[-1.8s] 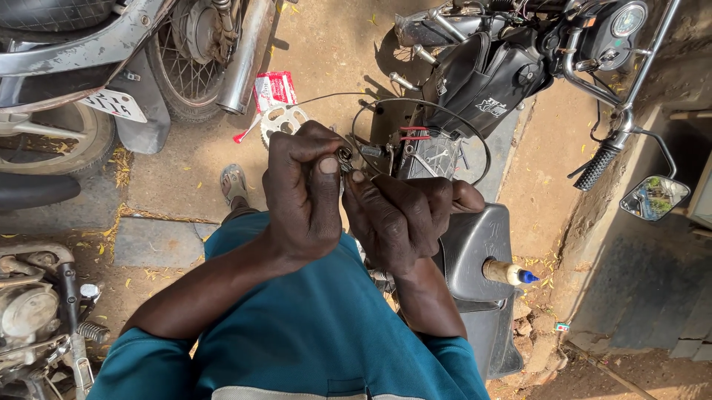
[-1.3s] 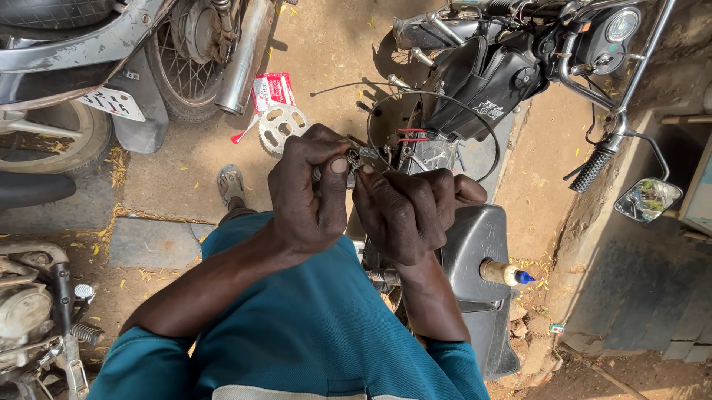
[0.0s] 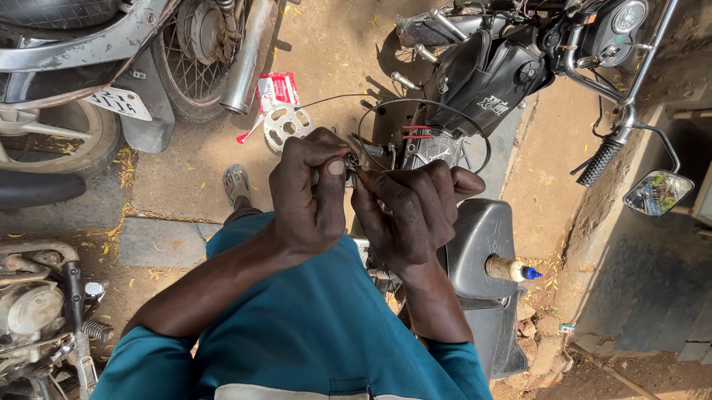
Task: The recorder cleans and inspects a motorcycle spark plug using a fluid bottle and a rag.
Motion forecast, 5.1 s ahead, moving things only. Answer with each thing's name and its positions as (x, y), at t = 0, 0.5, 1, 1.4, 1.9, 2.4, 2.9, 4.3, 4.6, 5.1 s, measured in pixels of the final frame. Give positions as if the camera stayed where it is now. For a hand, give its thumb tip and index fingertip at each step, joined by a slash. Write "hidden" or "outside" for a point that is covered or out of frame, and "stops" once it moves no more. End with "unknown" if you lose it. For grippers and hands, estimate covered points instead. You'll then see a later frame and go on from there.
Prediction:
spark plug: (350, 162) (321, 132) (336, 139) (342, 152) (345, 145) (351, 149) (353, 155) (351, 164) (353, 161) (349, 158)
thin looped wire cable: (423, 102) (392, 143) (421, 139) (419, 114) (428, 142) (429, 98) (427, 74) (447, 110) (478, 140) (415, 152)
left hand: (337, 160)/(338, 153) (329, 146)/(319, 127) (317, 136)/(346, 130) (327, 152)/(348, 139) (330, 149)/(351, 133) (333, 150)/(351, 136) (337, 157)/(348, 146) (357, 173)/(358, 141) (361, 189)/(356, 141) (359, 167)/(360, 133)
right hand: (353, 176)/(374, 178) (393, 153)/(401, 157) (367, 166)/(384, 165) (346, 163)/(363, 164) (385, 155)/(396, 160) (361, 172)/(372, 171) (353, 167)/(371, 165) (365, 177)/(383, 169) (376, 138)/(386, 126) (388, 165)/(404, 159)

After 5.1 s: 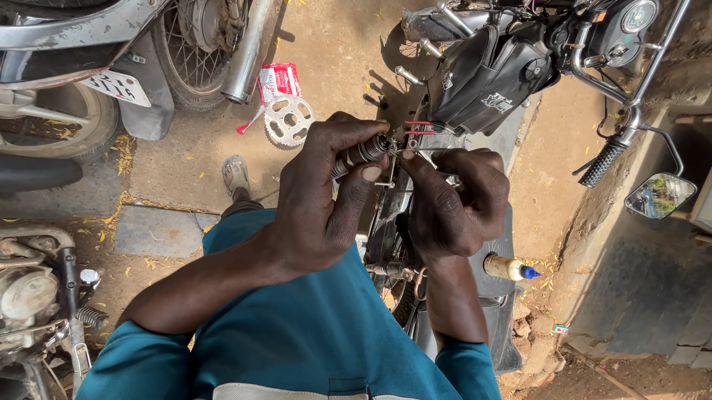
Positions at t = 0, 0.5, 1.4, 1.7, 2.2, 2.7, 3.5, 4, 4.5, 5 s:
spark plug: (363, 153) (363, 156) (408, 160) (416, 152) (461, 116) (511, 143) (537, 148) (506, 143) (507, 140) (471, 137)
thin looped wire cable: (428, 151) (402, 222) (419, 193) (424, 191) (478, 184) (552, 174) (565, 183) (537, 186) (541, 172) (506, 157)
left hand: (372, 164)/(375, 129) (381, 165)/(370, 129) (417, 170)/(415, 145) (420, 164)/(419, 141) (463, 134)/(460, 112) (530, 151)/(520, 125) (546, 162)/(560, 120) (525, 151)/(523, 114) (517, 153)/(529, 109) (486, 146)/(489, 115)
right hand: (399, 163)/(417, 157) (430, 170)/(436, 168) (437, 163)/(443, 160) (437, 154)/(439, 148) (474, 135)/(480, 127) (557, 151)/(583, 143) (562, 142)/(590, 135) (563, 134)/(582, 129) (544, 136)/(558, 131) (499, 137)/(511, 124)

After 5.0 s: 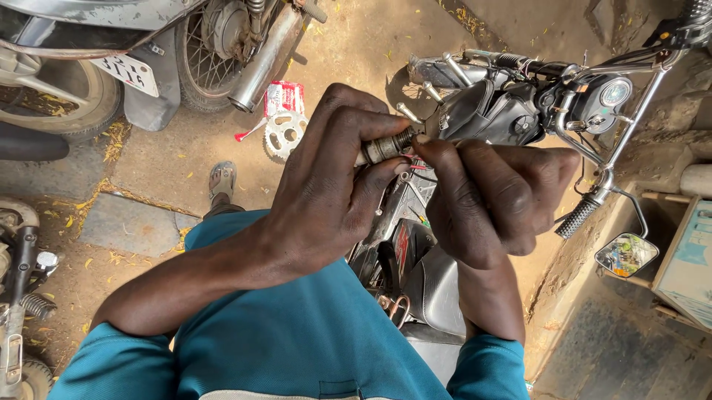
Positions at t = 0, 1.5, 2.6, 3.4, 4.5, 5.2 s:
spark plug: (385, 148) (352, 137) (320, 159) (324, 180) (326, 189) (338, 195)
thin looped wire cable: (423, 176) hidden (347, 203) (398, 182) (395, 182) (400, 175)
left hand: (404, 162)/(397, 126) (337, 131)/(356, 131) (294, 115)/(329, 145) (283, 139)/(330, 159) (299, 145)/(340, 174) (314, 148)/(347, 177)
right hand: (419, 155)/(427, 141) (393, 139)/(389, 132) (360, 185)/(358, 177) (369, 208)/(365, 196) (364, 224)/(356, 205) (369, 218)/(375, 200)

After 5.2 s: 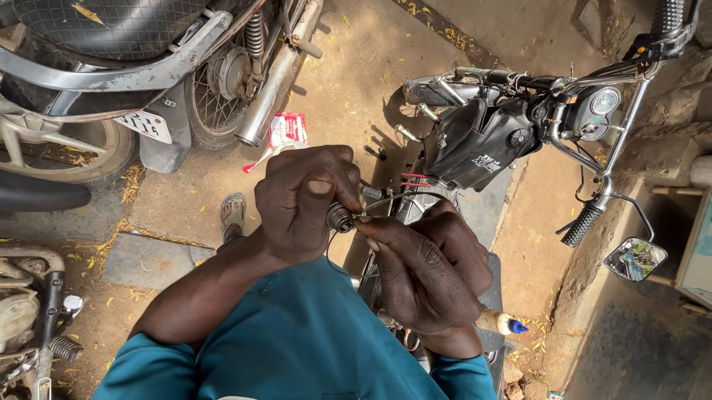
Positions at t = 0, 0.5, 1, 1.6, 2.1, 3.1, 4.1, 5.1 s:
spark plug: (339, 218) (333, 215) (346, 224) (248, 183) (181, 155) (196, 176) (294, 213) (295, 208)
thin looped wire cable: (395, 197) (386, 205) (374, 202) hidden hidden (213, 227) hidden (333, 186)
left hand: (315, 179)/(346, 201) (299, 171)/(342, 202) (335, 172)/(359, 207) (327, 152)/(356, 181) (119, 123)/(188, 133) (141, 140)/(199, 159) (306, 200)/(305, 193) (308, 201)/(301, 212)
right hand: (369, 238)/(373, 221) (362, 239)/(374, 223) (364, 232)/(374, 219) (381, 185)/(369, 187) unknown

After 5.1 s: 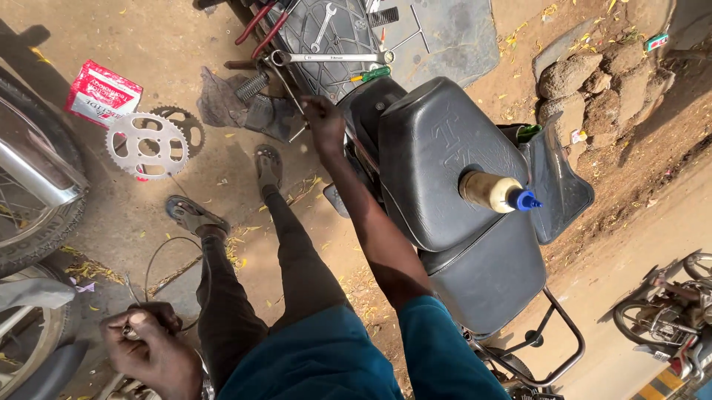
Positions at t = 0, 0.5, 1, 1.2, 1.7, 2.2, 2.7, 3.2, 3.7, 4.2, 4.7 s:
spark plug: (129, 331) hidden hidden hidden (166, 289) hidden hidden hidden hidden (134, 253) (128, 285)
thin looped wire cable: (167, 242) (197, 242) (216, 243) (188, 248) (200, 221) (132, 274) hidden hidden hidden hidden (197, 170)
right hand: (309, 103)/(307, 97) (348, 30)/(346, 25) (348, 46)/(349, 40) (353, 47)/(351, 37) (314, 44)/(305, 43) (36, 103)/(37, 103) outside outside outside (156, 207)/(155, 213) (167, 112)/(164, 119)

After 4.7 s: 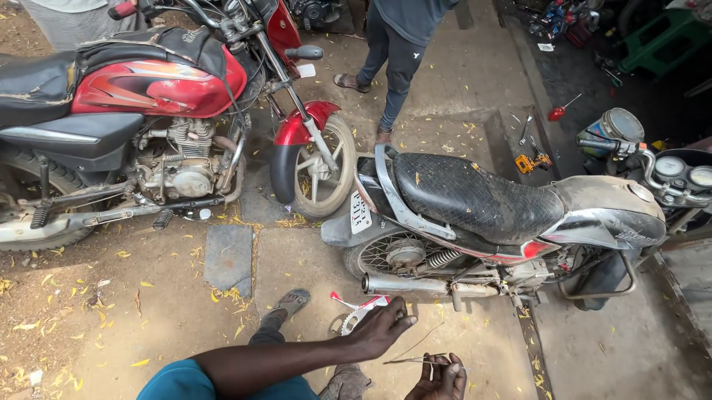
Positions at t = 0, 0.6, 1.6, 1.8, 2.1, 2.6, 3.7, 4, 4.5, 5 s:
spark plug: (399, 320) (404, 325) (390, 305) (391, 319) (392, 323) (393, 327) (384, 342) (387, 337) (389, 366) (400, 382)
thin looped wire cable: (412, 358) (398, 359) (402, 344) (410, 358) (454, 343) (489, 396) (387, 382) (384, 377) (403, 380) outside
left hand: (416, 320)/(400, 320) (410, 334)/(415, 323) (393, 318)/(400, 305) (394, 333)/(405, 318) (391, 338)/(406, 322) (393, 341)/(407, 326) (377, 348)/(389, 341) (379, 345)/(389, 339) (390, 378)/(395, 371) (390, 381)/(401, 378)
right hand: (456, 364)/(449, 357) (429, 352)/(436, 341) (424, 344)/(428, 335) (426, 351)/(430, 342) (426, 350)/(429, 341) (415, 348)/(416, 336) (407, 354)/(409, 350) (405, 353)/(406, 350) (411, 385)/(409, 374) (417, 394)/(416, 387)

